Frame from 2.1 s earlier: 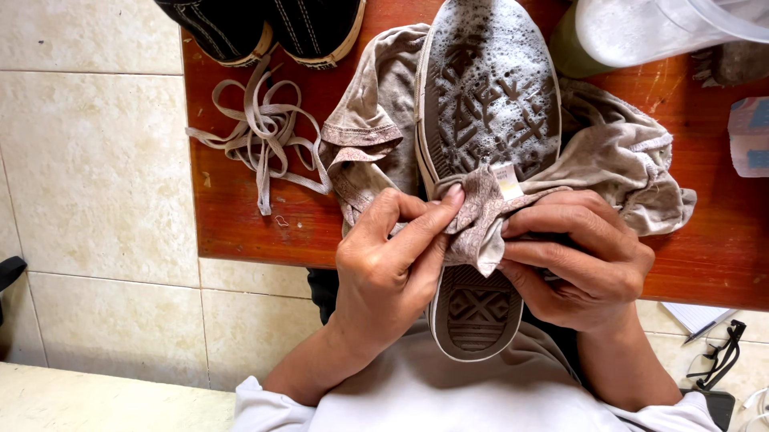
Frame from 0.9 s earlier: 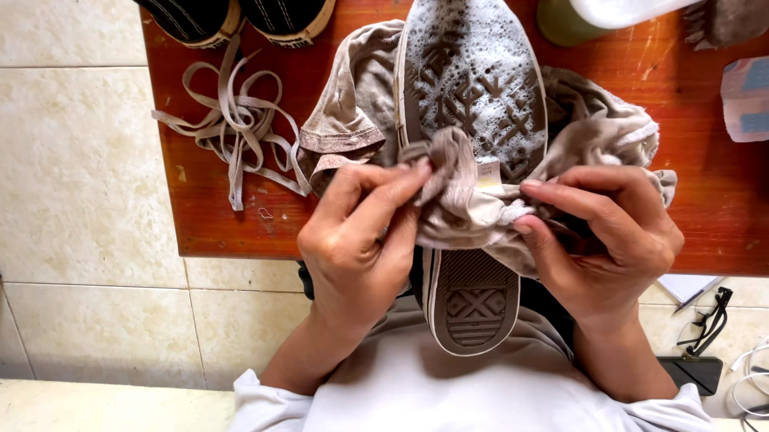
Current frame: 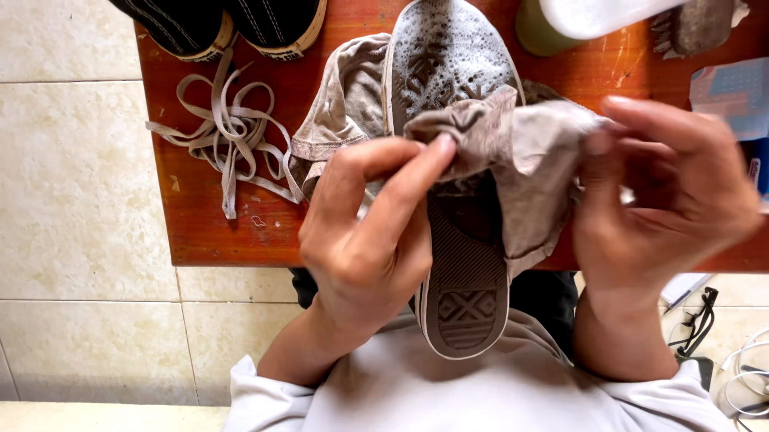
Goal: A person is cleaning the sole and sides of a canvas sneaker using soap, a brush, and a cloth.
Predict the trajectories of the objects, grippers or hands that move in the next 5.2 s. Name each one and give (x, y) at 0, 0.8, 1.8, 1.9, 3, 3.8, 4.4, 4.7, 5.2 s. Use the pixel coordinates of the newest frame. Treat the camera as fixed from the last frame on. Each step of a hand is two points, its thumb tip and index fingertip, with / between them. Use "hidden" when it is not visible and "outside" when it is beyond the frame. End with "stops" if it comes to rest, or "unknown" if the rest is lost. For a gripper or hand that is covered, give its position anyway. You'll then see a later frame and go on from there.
stained beige cloth: (511, 150) (481, 165) (496, 188) (481, 152) (483, 277) (470, 131) (481, 233) (492, 202) (468, 110)
left hand: (405, 159)/(441, 142) (407, 188)/(420, 168) (408, 213)/(409, 201) (402, 181)/(419, 161) (441, 294)/(445, 282) (409, 146)/(407, 128) (441, 260)/(443, 248) (412, 233)/(421, 210) (399, 122)/(404, 108)
right hand: (602, 117)/(618, 108) (544, 175)/(541, 166) (583, 193)/(600, 191) (553, 153)/(558, 142) (528, 291)/(522, 297) (531, 139)/(534, 118) (517, 238)/(515, 227) (557, 205)/(567, 195) (541, 113)/(532, 102)

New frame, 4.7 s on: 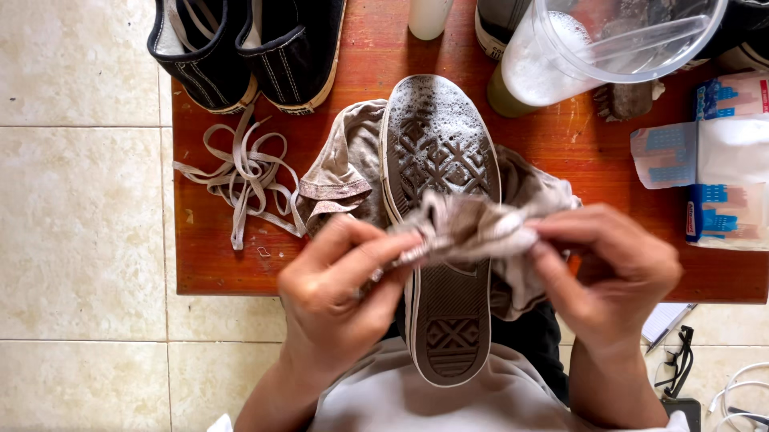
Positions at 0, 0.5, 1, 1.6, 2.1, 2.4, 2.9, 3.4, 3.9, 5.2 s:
stained beige cloth: (475, 230) (453, 157) (454, 208) (483, 176) (479, 173) (475, 189) (484, 216) (477, 177) (473, 180) (459, 219)
left hand: (408, 257)/(416, 234) (397, 164)/(402, 154) (393, 230)/(413, 210) (412, 191)/(432, 171) (453, 171)/(463, 153) (457, 214)/(465, 196) (455, 233)/(468, 201) (472, 180)/(469, 137) (468, 208)/(463, 182) (451, 233)/(438, 192)
right hand: (529, 235)/(537, 225) (512, 160)/(503, 151) (505, 225)/(493, 217) (552, 190)/(550, 172) (503, 180)/(493, 163) (511, 201)/(491, 189) (528, 237)/(511, 217) (501, 197)/(496, 181) (503, 200)/(491, 187) (501, 213)/(509, 198)

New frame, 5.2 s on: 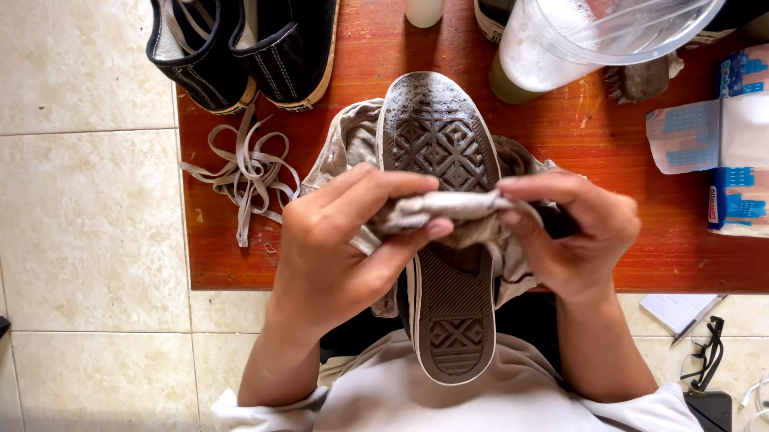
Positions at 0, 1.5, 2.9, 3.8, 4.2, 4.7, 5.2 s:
stained beige cloth: (457, 212) (422, 209) (439, 204) (394, 113) (409, 112) (383, 118) (365, 118)
brown-soled canvas sneaker: (447, 246) (447, 246) (426, 254) (423, 243) stops
left hand: (447, 228)/(432, 186) (372, 213)/(364, 150) (394, 224)/(358, 167) stops
right hand: (502, 205)/(511, 189) (463, 254)/(427, 229) (479, 216)/(446, 189) (415, 103)/(383, 74) (439, 92)/(453, 102) (414, 103)/(388, 99) (390, 108)/(355, 92)

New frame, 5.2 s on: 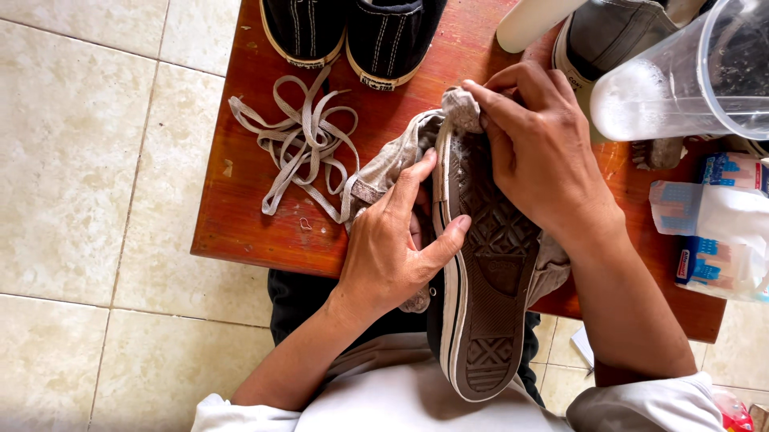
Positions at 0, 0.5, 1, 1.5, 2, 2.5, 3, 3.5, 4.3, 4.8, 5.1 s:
stained beige cloth: (461, 110) (427, 206) (550, 248) (528, 149) (504, 175) (466, 89) (414, 143) (421, 174) (510, 136) (550, 206) (531, 134)
left hand: (464, 223)/(435, 156) (462, 229)/(416, 156) (469, 229)/(418, 158) (466, 228)/(421, 159) (468, 229)/(424, 160) (465, 230)/(425, 158) (466, 229)/(417, 151) stops
right hand: (491, 109)/(462, 83) (452, 212)/(423, 196) (518, 97)/(481, 86) (556, 191)/(532, 141) (528, 200)/(512, 185) (491, 84)/(465, 77) (467, 165)/(439, 159) (449, 191)/(430, 178) (529, 150)/(517, 126) (579, 203)/(557, 175) (545, 160)/(550, 105)

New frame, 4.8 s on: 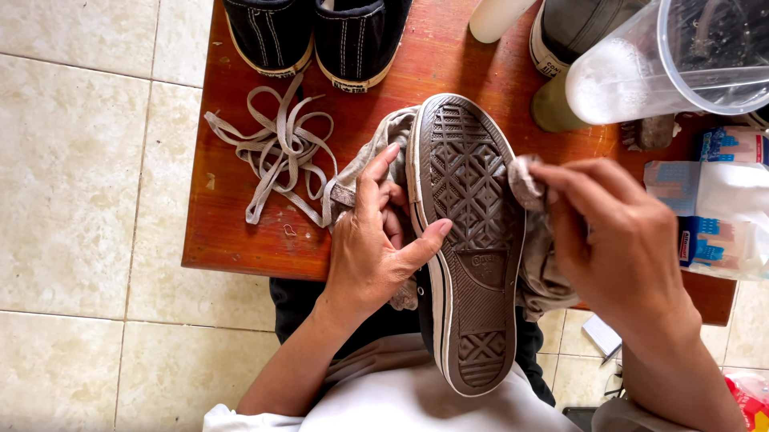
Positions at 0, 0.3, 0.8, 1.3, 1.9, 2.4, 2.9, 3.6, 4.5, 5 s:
stained beige cloth: (531, 198) (498, 128) (512, 139) (469, 168) (437, 176) (400, 166) (402, 166) (424, 96) (427, 91) (510, 145)
left hand: (446, 228)/(393, 147) (447, 229)/(395, 147) (447, 229)/(394, 148) (446, 229)/(395, 145) (439, 240)/(396, 147) (445, 228)/(386, 144) (446, 230)/(383, 141) (445, 233)/(377, 138) stops
right hand: (560, 192)/(535, 166) (515, 152)/(514, 96) (536, 145)/(548, 95) (492, 139)/(491, 116) (490, 222)/(439, 215) (451, 175)/(398, 144) (475, 178)/(410, 154) (468, 104)/(443, 98) (447, 107)/(422, 89) (512, 152)/(519, 166)

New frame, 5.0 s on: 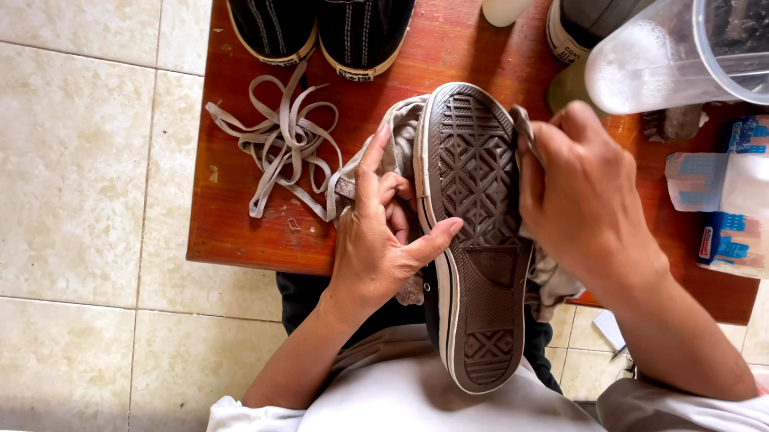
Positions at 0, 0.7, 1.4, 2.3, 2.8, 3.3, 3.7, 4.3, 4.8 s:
stained beige cloth: (524, 134) (516, 78) (482, 93) (519, 159) (475, 185) (464, 203) (510, 117) (526, 124) (495, 201)
left hand: (454, 226)/(382, 128) (457, 224)/(383, 128) (455, 227)/(384, 128) (457, 227)/(386, 128) (454, 227)/(390, 132) (422, 232)/(396, 134) (442, 222)/(394, 136) stops
right hand: (526, 142)/(533, 157) (541, 113)/(522, 78) (493, 96)/(476, 77) (521, 117)/(512, 100) (475, 210)/(476, 198) (460, 235)/(451, 221) (510, 137)/(511, 125) (523, 135)/(524, 125) (483, 215)/(499, 218)

